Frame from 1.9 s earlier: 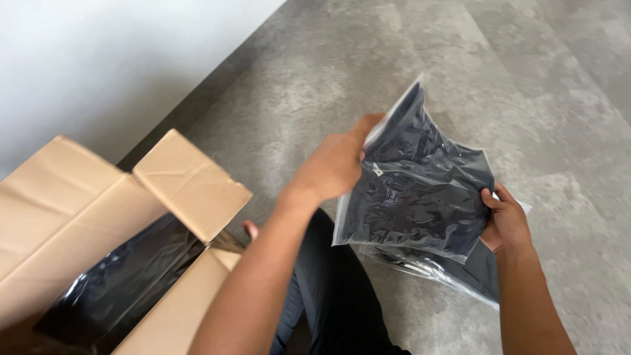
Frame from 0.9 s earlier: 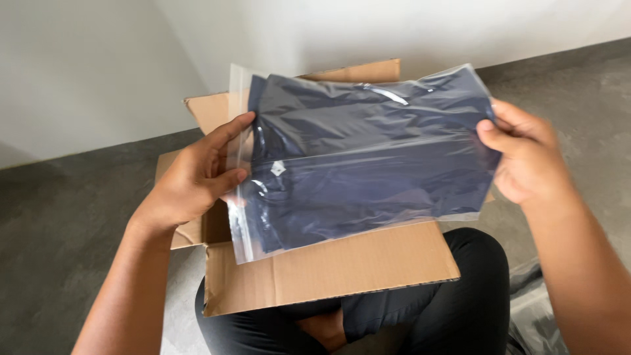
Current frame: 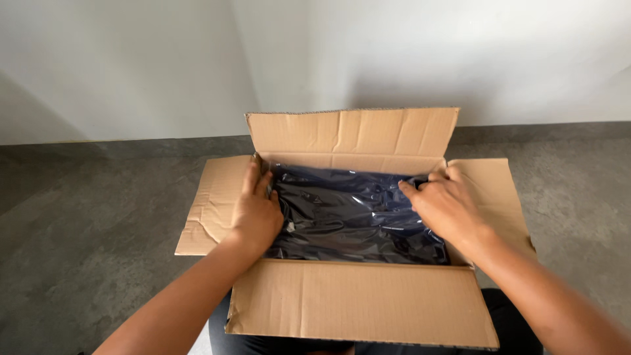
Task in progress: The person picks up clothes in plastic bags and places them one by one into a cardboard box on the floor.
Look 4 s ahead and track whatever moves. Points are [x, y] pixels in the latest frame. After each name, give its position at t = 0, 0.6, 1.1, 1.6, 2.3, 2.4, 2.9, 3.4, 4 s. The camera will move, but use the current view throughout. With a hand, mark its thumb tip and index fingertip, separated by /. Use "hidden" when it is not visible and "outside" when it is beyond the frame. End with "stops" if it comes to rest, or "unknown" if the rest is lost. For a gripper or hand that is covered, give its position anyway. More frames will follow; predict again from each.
navy garment in clear plastic bag: [353, 215] [351, 222] [346, 219] [346, 218] [349, 219] [348, 218] [376, 209] stops
left hand: [266, 215]/[272, 197] [296, 234]/[307, 213] [294, 247]/[303, 213] [298, 251]/[301, 216] [306, 263]/[300, 262] [305, 263]/[298, 260] [307, 248]/[315, 230] [313, 225]/[327, 207] [561, 299]/[571, 291]
right hand: [415, 206]/[404, 188] [415, 229]/[408, 211] [399, 240]/[405, 233] [393, 232]/[382, 199] [381, 268]/[381, 267] [387, 270]/[390, 267] [441, 241]/[426, 225] outside outside

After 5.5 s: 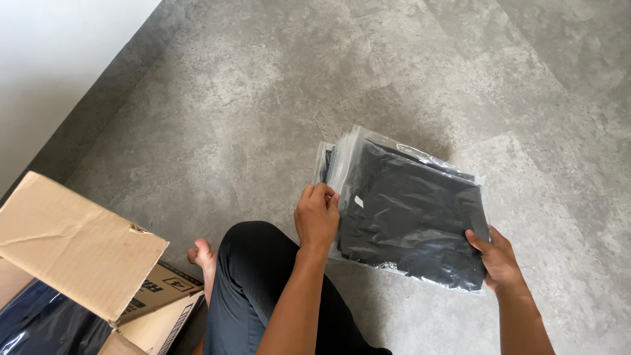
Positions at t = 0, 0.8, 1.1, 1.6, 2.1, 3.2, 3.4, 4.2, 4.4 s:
black garment in clear plastic bag: [409, 217] [410, 223] [414, 220] [419, 217] [407, 204] [43, 327] [108, 283] [182, 250] [186, 258]
left hand: [337, 196]/[333, 199] [339, 201]/[350, 195] [352, 211]/[357, 184] [348, 208]/[357, 182] [342, 171]/[352, 143] outside outside [32, 349]/[51, 280] [75, 328]/[80, 283]
right hand: [465, 229]/[465, 227] [477, 227]/[476, 222] [476, 218]/[475, 214] [487, 221]/[484, 208] [483, 210]/[483, 194] [168, 199]/[140, 151] [223, 175]/[202, 128] [244, 209]/[229, 137] [245, 228]/[212, 193]

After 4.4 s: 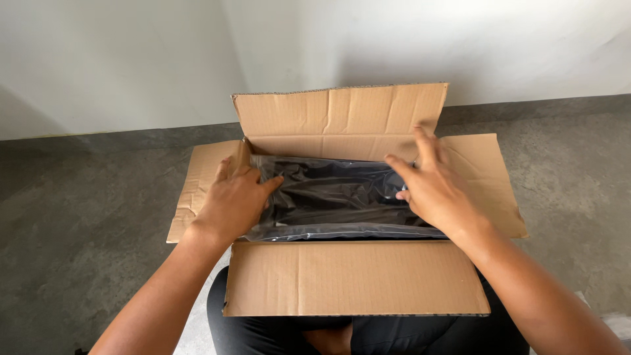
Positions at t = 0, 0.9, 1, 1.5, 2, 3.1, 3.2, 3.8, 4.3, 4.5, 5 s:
black garment in clear plastic bag: [340, 199] [251, 233] [252, 232] [232, 227] [191, 203] stops
black garment in clear bag with printed label: [530, 270] [530, 270] [530, 270] [530, 270] [530, 270] [530, 270] [530, 270] [530, 270] [519, 264] [524, 263] [527, 269]
left hand: [261, 205]/[276, 180] [175, 311]/[180, 232] [182, 302]/[178, 230] [170, 254]/[164, 244] [176, 268]/[154, 237] [178, 241]/[164, 202] [203, 228]/[189, 189] [488, 233]/[488, 198] [458, 230]/[447, 220] [460, 230]/[455, 228] [475, 224]/[454, 224]
right hand: [400, 194]/[392, 160] [294, 222]/[246, 208] [282, 218]/[241, 208] [249, 225]/[238, 215] [241, 215]/[231, 205] [260, 151]/[251, 142] [299, 147]/[292, 137] [578, 298]/[590, 289] [574, 325]/[588, 335] [588, 324]/[600, 328] [591, 314]/[586, 315]

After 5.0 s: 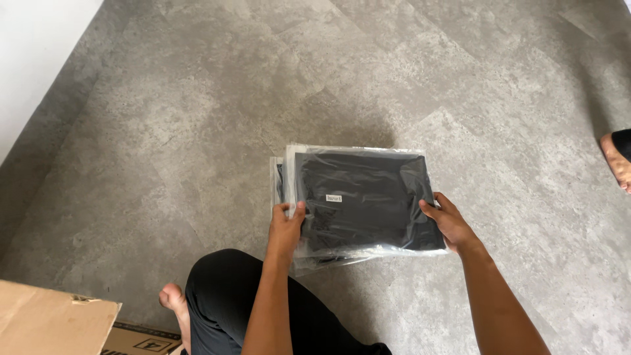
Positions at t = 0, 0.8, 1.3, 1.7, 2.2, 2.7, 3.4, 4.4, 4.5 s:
black garment in clear bag with printed label: [365, 201] [369, 211] [366, 211] [366, 210] [338, 198] [133, 304] [107, 334] [127, 338] [119, 353]
left hand: [300, 202]/[290, 207] [284, 203]/[289, 199] [288, 207]/[292, 206] [287, 203]/[285, 192] [249, 176]/[238, 157] outside outside outside outside
right hand: [420, 200]/[420, 199] [427, 201]/[422, 192] [429, 206]/[422, 193] [429, 204]/[424, 189] [406, 188]/[395, 170] [269, 187]/[254, 177] [235, 206]/[214, 176] [214, 283]/[194, 257] [213, 322]/[162, 282]

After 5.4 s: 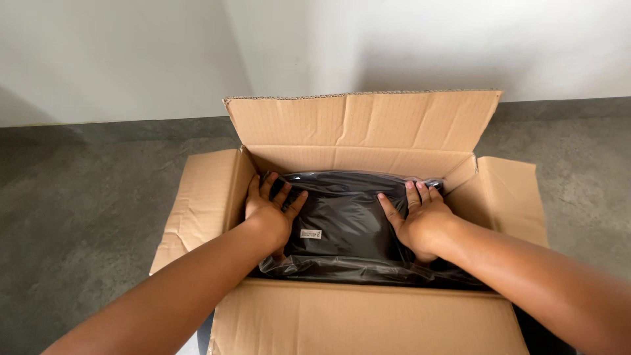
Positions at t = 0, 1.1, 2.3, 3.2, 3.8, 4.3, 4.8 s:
black garment in clear bag with printed label: [350, 229] [303, 195] stops
left hand: [278, 255]/[303, 197] [321, 192]/[328, 187] [333, 190]/[341, 148] [539, 324]/[537, 304] [509, 296]/[503, 267] [508, 283]/[508, 279] [520, 290]/[525, 284]
right hand: [426, 253]/[384, 202] [388, 192]/[377, 177] [378, 152]/[372, 145] outside outside outside outside

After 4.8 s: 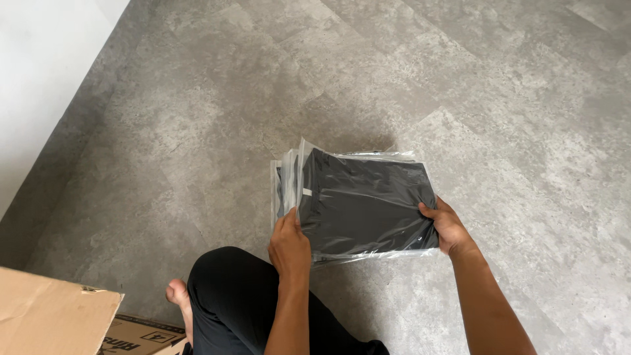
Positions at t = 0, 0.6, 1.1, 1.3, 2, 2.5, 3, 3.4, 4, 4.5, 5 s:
black garment in clear plastic bag: [365, 205] [373, 223] [368, 213] [349, 203] [38, 326] outside outside outside outside outside outside
left hand: [296, 223]/[297, 212] [320, 214]/[309, 213] [302, 214]/[297, 195] [266, 208]/[267, 174] outside outside outside outside outside outside outside
right hand: [419, 206]/[418, 194] [428, 211]/[422, 198] [427, 214]/[426, 186] [418, 201]/[415, 173] [199, 218]/[182, 184] outside outside outside outside outside outside

